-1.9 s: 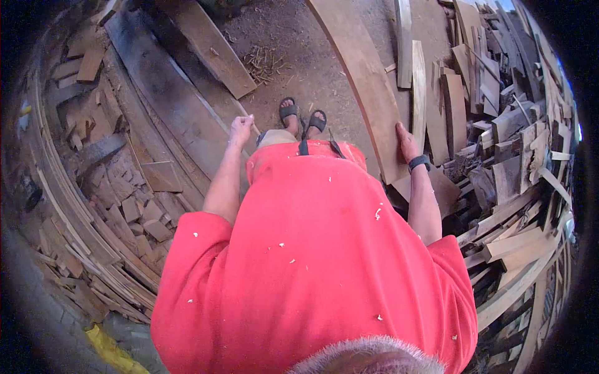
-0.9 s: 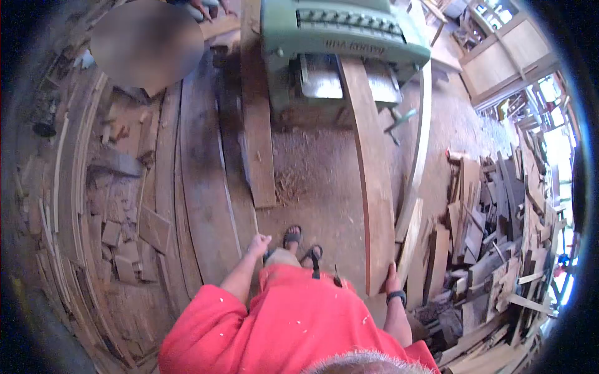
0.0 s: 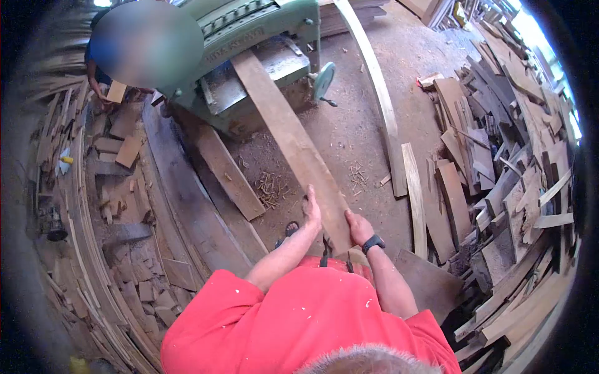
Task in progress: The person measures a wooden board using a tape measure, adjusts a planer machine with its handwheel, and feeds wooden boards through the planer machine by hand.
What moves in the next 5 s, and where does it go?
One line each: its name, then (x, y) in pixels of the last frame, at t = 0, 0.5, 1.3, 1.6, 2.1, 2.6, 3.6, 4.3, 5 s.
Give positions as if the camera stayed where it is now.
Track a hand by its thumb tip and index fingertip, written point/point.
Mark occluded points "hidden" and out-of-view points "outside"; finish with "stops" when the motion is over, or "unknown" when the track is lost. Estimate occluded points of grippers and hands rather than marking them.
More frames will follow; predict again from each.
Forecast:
long flat wooden board: (292, 140) (285, 140) (299, 114) (300, 102) (247, 70) stops
left hand: (308, 187)/(316, 190) (299, 173)/(304, 182) (275, 210)/(279, 215) (219, 235)/(223, 239) (216, 251)/(221, 255) (171, 239)/(175, 241) (117, 185)/(120, 189) (101, 128)/(103, 131) (101, 111)/(102, 113)
right hand: (349, 212)/(348, 219) (340, 201)/(346, 210) (330, 176)/(335, 175) (326, 166)/(335, 170) (184, 105)/(175, 87) (146, 73)/(151, 56) (145, 74)/(147, 56) (147, 40)/(153, 35) (149, 46)/(153, 36)

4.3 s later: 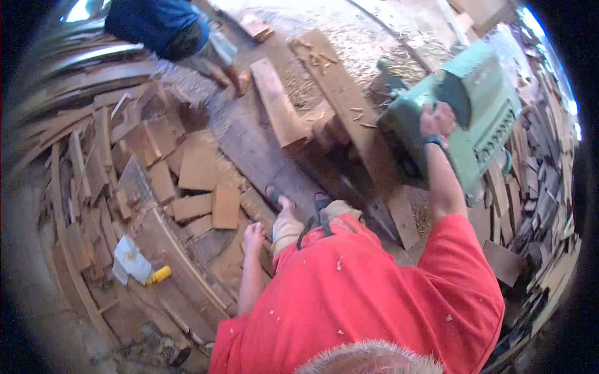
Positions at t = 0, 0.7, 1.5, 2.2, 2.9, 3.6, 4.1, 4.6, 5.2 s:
long flat wooden board: (412, 51) (412, 51) (412, 51) (412, 51) outside outside (347, 1) (349, 3) outside
left hand: (259, 223)/(260, 224) (204, 178)/(205, 180) (205, 99)/(205, 104) (250, 24)/(250, 27) outside outside outside outside outside
right hand: (426, 104)/(438, 103) (403, 103)/(428, 98) (402, 95)/(430, 88) (405, 94)/(430, 82) (410, 66)/(436, 73) (412, 85)/(439, 93) (414, 95)/(437, 106) (387, 17)/(385, 31) (379, 18)/(376, 22)

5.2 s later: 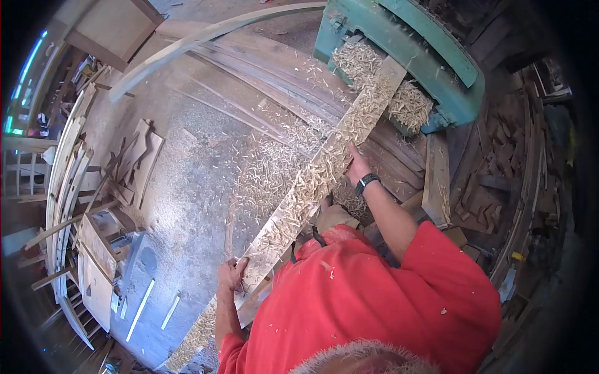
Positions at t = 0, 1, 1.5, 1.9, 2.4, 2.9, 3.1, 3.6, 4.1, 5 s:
long flat wooden board: (304, 192) (307, 191) (306, 191) (303, 197) (306, 191) (298, 193) (290, 197) (260, 193) (241, 163) (222, 131)
left hand: (246, 260)/(237, 269) (248, 263)/(240, 273) (245, 267)/(236, 275) (245, 272)/(235, 280) (237, 275)/(228, 285) (235, 281)/(228, 289) (234, 289)/(227, 295) (233, 259)/(230, 268) (226, 209)/(217, 225) (194, 191)/(186, 194)
right hand: (350, 143)/(341, 146) (343, 152)/(332, 156) (337, 160)/(327, 165) (333, 166)/(324, 170) (329, 170)/(320, 173) (311, 186)/(305, 192) (304, 186)/(297, 192) (285, 140)/(279, 146) (268, 127)/(251, 137) (252, 104)/(240, 107)

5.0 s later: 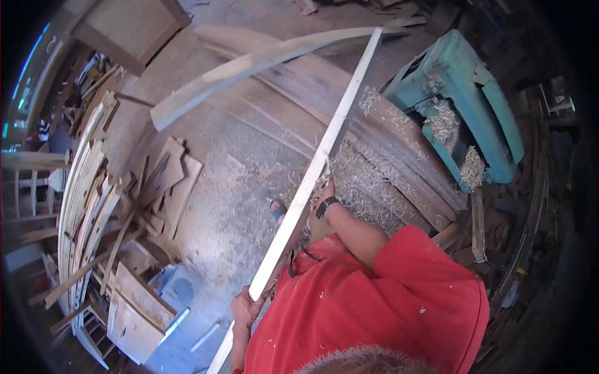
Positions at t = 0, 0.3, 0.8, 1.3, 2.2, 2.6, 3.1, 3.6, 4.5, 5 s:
long flat wooden board: (295, 215) (281, 213) (277, 197) (304, 169) (340, 85) (348, 93) (353, 117) stops
left hand: (266, 294)/(253, 291) (247, 265)/(234, 272) (270, 191)/(263, 204) (233, 274)/(218, 280) (285, 149)/(267, 127) (267, 170)/(258, 140) (282, 210)/(288, 185) (399, 265)/(395, 260) (479, 248)/(466, 245) (525, 269)/(520, 263)
right hand: (329, 171)/(312, 171) (322, 162)/(308, 162) (284, 188)/(278, 187) (333, 135)/(322, 138) (369, 207)/(368, 209) (347, 252)/(348, 253) (346, 296)/(345, 296) (376, 329)/(373, 326) (429, 346)/(423, 341) (472, 318)/(466, 320)

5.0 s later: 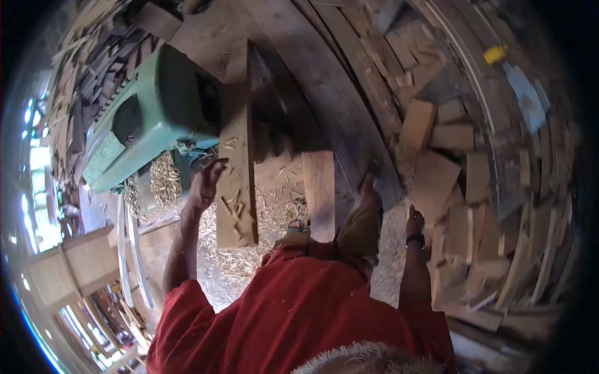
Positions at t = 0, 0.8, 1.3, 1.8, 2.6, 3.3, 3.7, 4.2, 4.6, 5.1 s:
left hand: (220, 164)/(226, 161) (327, 173)/(323, 180) (302, 109)/(300, 106) (251, 63)/(257, 71) outside/(205, 5) (145, 55)/(153, 57) (128, 66)/(134, 66) (115, 74)/(120, 75) (116, 90)/(120, 89) (118, 116)/(123, 114)
right hand: (412, 205)/(411, 213) (441, 166)/(437, 166) (393, 40)/(388, 40) (345, 7)/(344, 10) outside (177, 8)/(178, 10) (147, 30)/(149, 31) (122, 58)/(124, 59) (117, 72)/(119, 75) (122, 77)/(124, 78)

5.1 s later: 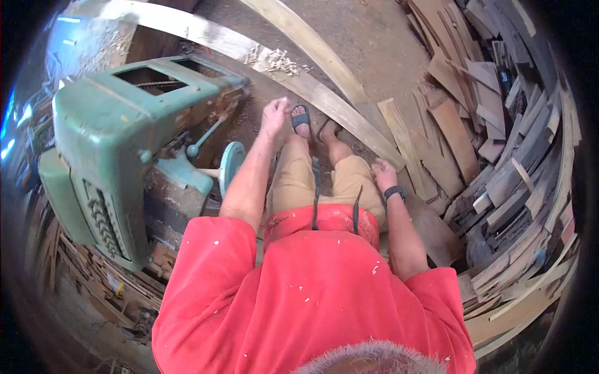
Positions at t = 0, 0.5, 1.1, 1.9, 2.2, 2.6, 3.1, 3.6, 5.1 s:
long flat wooden board: (267, 62) (267, 62) (267, 62) (300, 75) (295, 75) (298, 76) (288, 73) (292, 66) (292, 66)
long curved pale wooden board: (304, 37) (304, 37) (306, 35) (316, 48) (311, 47) (316, 52) (312, 40) (313, 38) (234, 12)
left hand: (286, 99)/(287, 103) (291, 33)/(282, 37) (275, 16)/(279, 21) (270, 20)/(278, 20) (268, 23)/(276, 22) (269, 21)/(278, 20) (284, 13)/(278, 22) (282, 10)/(275, 22) (208, 12)/(235, 7)
right hand: (374, 167)/(376, 159) (361, 148)/(364, 141) (359, 143)/(361, 138) (349, 118)/(362, 109) (330, 110)/(341, 92) (328, 104)/(331, 85) (321, 108)/(325, 89) (351, 94)/(368, 78) (350, 149)/(371, 134)

